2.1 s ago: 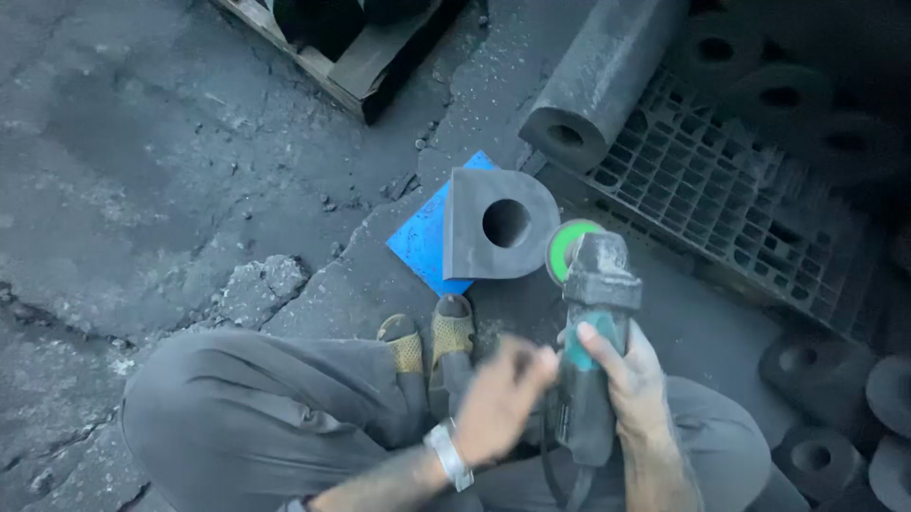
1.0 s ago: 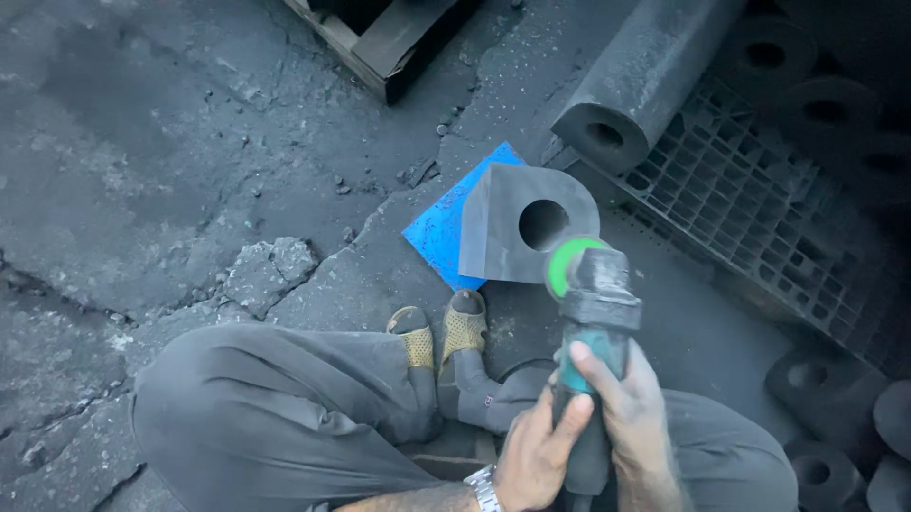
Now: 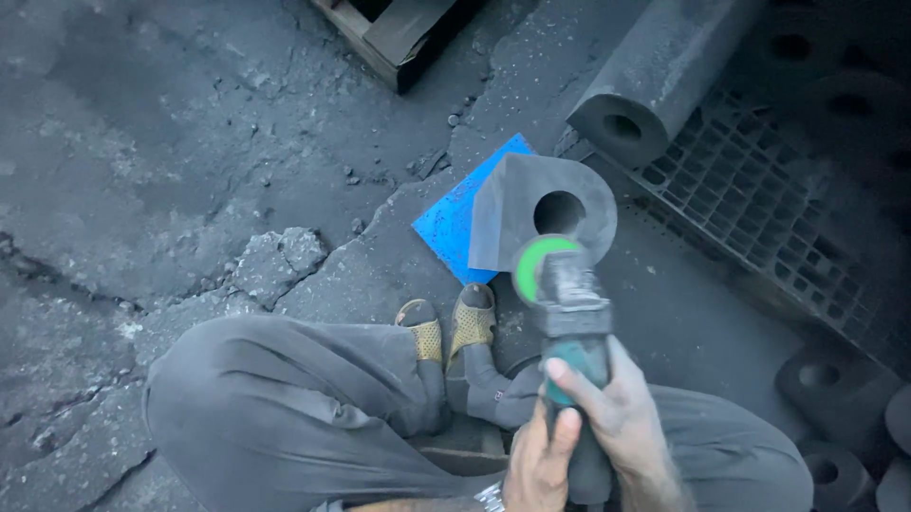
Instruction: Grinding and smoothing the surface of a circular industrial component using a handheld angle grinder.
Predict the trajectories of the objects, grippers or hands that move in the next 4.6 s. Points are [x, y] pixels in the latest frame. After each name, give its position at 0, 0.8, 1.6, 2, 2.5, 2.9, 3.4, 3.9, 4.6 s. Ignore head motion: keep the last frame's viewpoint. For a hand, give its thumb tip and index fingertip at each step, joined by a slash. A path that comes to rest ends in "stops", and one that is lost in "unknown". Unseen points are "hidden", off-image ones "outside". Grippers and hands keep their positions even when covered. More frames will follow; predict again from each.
angle grinder with green disc: [574, 348] [554, 333] [562, 332] [560, 329] [627, 372] [571, 355] [579, 341] [566, 330] [553, 361]
left hand: [570, 421]/[561, 379] [551, 395]/[558, 362] [553, 389]/[561, 359] [550, 386]/[563, 353] [608, 444]/[594, 393] [549, 423]/[552, 383] [560, 401]/[574, 368] [552, 390]/[567, 357] [534, 431]/[543, 396]
right hand: [558, 366]/[567, 351] [535, 345]/[542, 327] [542, 343]/[551, 330] [540, 341]/[549, 330] [625, 390]/[606, 362] [559, 375]/[553, 358] [569, 357]/[562, 344] [549, 349]/[549, 336] [540, 384]/[544, 359]

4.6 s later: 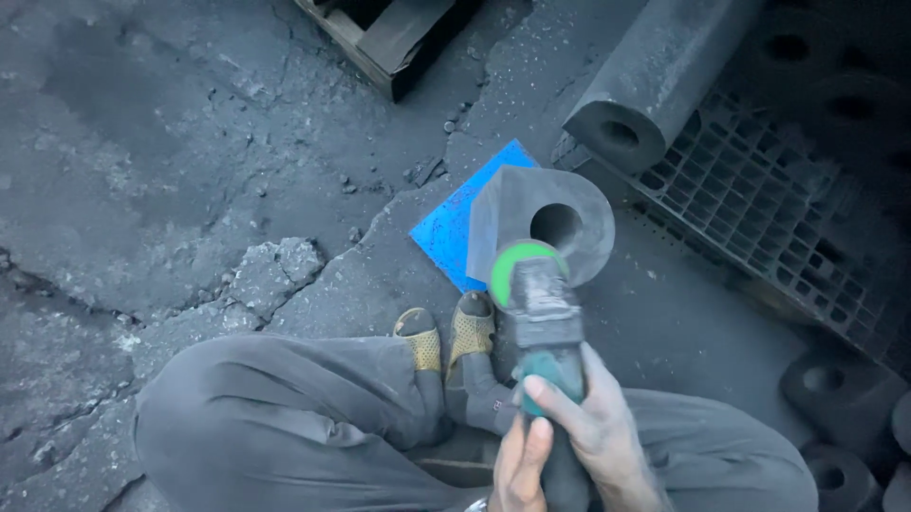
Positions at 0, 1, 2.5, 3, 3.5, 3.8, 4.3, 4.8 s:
angle grinder with green disc: [549, 360] [575, 359] [677, 381] [630, 378] [584, 371] [565, 339] [557, 342] [568, 365]
dark grey D-shaped block with bore: [545, 225] [545, 225] [541, 241] [536, 254] [523, 238] stops
left hand: [532, 431]/[540, 395] [539, 429]/[550, 393] [570, 301]/[536, 238] [537, 286]/[510, 269] [561, 462]/[560, 420] [556, 413]/[561, 378] [550, 418]/[550, 378] [561, 447]/[538, 395]
right hand: [536, 384]/[540, 358] [554, 379]/[558, 360] [678, 391]/[659, 366] [629, 391]/[612, 368] [570, 394]/[568, 374] [551, 360]/[551, 347] [548, 366]/[547, 345] [558, 391]/[555, 368]

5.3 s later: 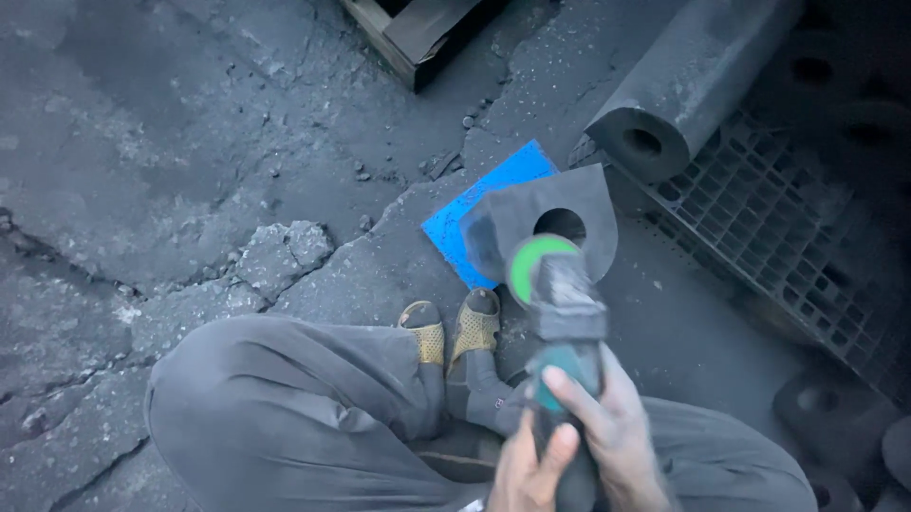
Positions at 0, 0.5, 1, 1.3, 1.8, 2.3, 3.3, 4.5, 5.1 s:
angle grinder with green disc: [568, 353] [548, 333] [543, 352] [612, 378] [647, 389] [665, 395] [606, 352] [549, 306] [561, 343]
left hand: [557, 431]/[544, 394] [548, 415]/[549, 377] [546, 429]/[544, 385] [607, 463]/[583, 403] [589, 478]/[609, 439] [566, 305]/[557, 258] [602, 444]/[605, 415] [554, 392]/[560, 365] [562, 440]/[555, 396]
right hand: [558, 377]/[556, 353] [533, 353]/[538, 328] [531, 375]/[533, 354] [600, 393]/[594, 375] [647, 403]/[629, 381] [671, 408]/[648, 374] [606, 362]/[587, 351] [545, 316]/[540, 311] [557, 363]/[548, 351]

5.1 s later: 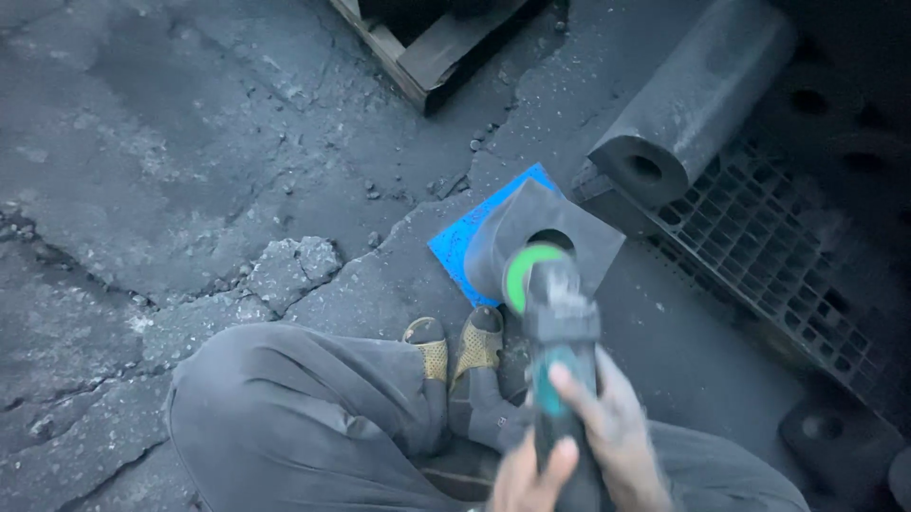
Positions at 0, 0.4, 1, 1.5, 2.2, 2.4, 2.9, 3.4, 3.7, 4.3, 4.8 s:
angle grinder with green disc: [562, 356] [545, 339] [547, 356] [562, 389] [581, 398] [549, 378] [540, 349] [526, 322] [596, 396] [659, 390] [624, 382]
left hand: [563, 452]/[556, 409] [554, 431]/[567, 393] [552, 454]/[556, 413] [563, 488]/[555, 430] [571, 498]/[562, 440] [554, 481]/[552, 434] [548, 446]/[555, 405] [530, 411]/[541, 386] [575, 484]/[570, 437] [556, 312]/[552, 267] [519, 306]/[530, 248]
right hand: [558, 374]/[550, 363] [538, 352]/[536, 342] [540, 373]/[535, 361] [556, 408]/[551, 387] [577, 419]/[565, 402] [542, 398]/[536, 380] [532, 367]/[532, 351] [516, 336]/[517, 327] [593, 411]/[575, 393] [671, 397]/[638, 373] [628, 392]/[603, 378]

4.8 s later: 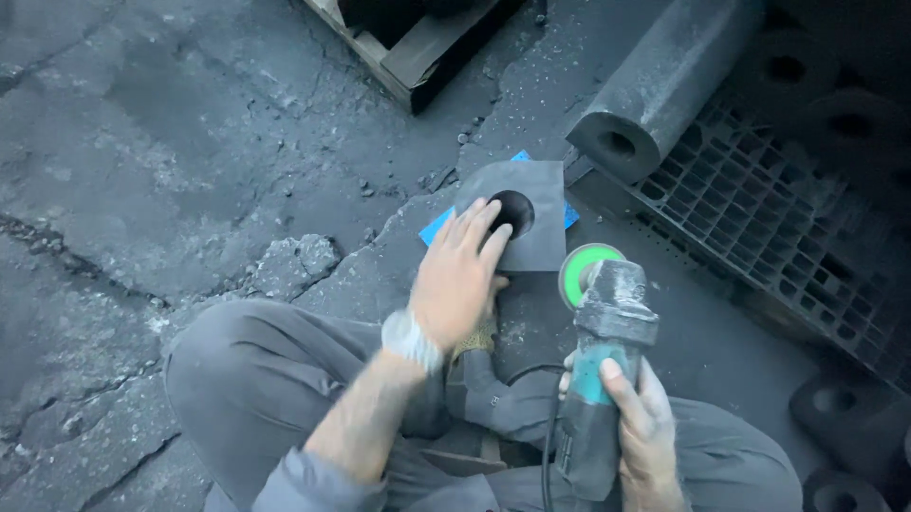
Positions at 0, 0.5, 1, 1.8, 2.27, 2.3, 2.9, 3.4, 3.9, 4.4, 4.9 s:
angle grinder with green disc: [605, 356] [573, 352] [553, 345] [589, 352] [591, 343] [591, 346] [567, 333] [557, 338] [551, 345] [551, 348] [543, 356]
left hand: [500, 286]/[506, 229] [565, 439]/[565, 412] [557, 438]/[549, 394] [575, 440]/[570, 398] [570, 433]/[572, 397] [575, 431]/[573, 393] [555, 446]/[567, 415] [556, 427]/[560, 400] [559, 436]/[545, 399] [558, 441]/[549, 393] [557, 455]/[549, 414]
right hand: [608, 364]/[587, 355] [564, 366]/[557, 356] [545, 361]/[542, 353] [584, 360]/[572, 358] [579, 348]/[569, 345] [583, 351]/[572, 347] [556, 346]/[553, 341] [544, 355]/[544, 343] [538, 357]/[536, 342] [539, 360]/[537, 352] [530, 369]/[529, 351]

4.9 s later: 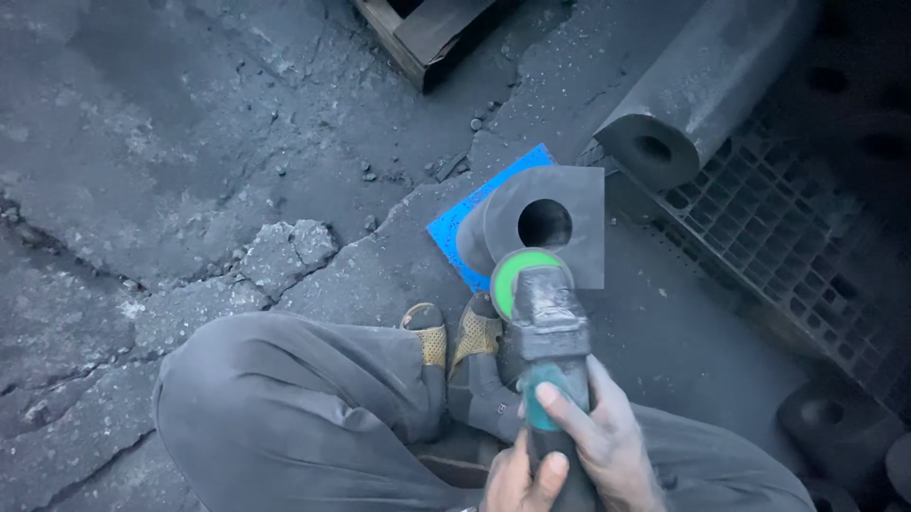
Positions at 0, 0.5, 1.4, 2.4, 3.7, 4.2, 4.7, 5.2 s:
angle grinder with green disc: [552, 370] [548, 362] [605, 349] [645, 387] [642, 341] [641, 340] [628, 328] [610, 322]
left hand: [559, 471]/[549, 423] [554, 464]/[544, 406] [598, 478]/[614, 437] [559, 309]/[526, 239] [645, 442]/[618, 422] [648, 442]/[618, 411] [624, 431]/[599, 394] [618, 417]/[590, 378]
right hand: [546, 392]/[542, 368] [545, 383]/[542, 364] [602, 364]/[587, 357] [651, 396]/[623, 368] [634, 349]/[625, 340] [633, 355]/[626, 330] [616, 341]/[614, 322] [596, 337]/[595, 320]

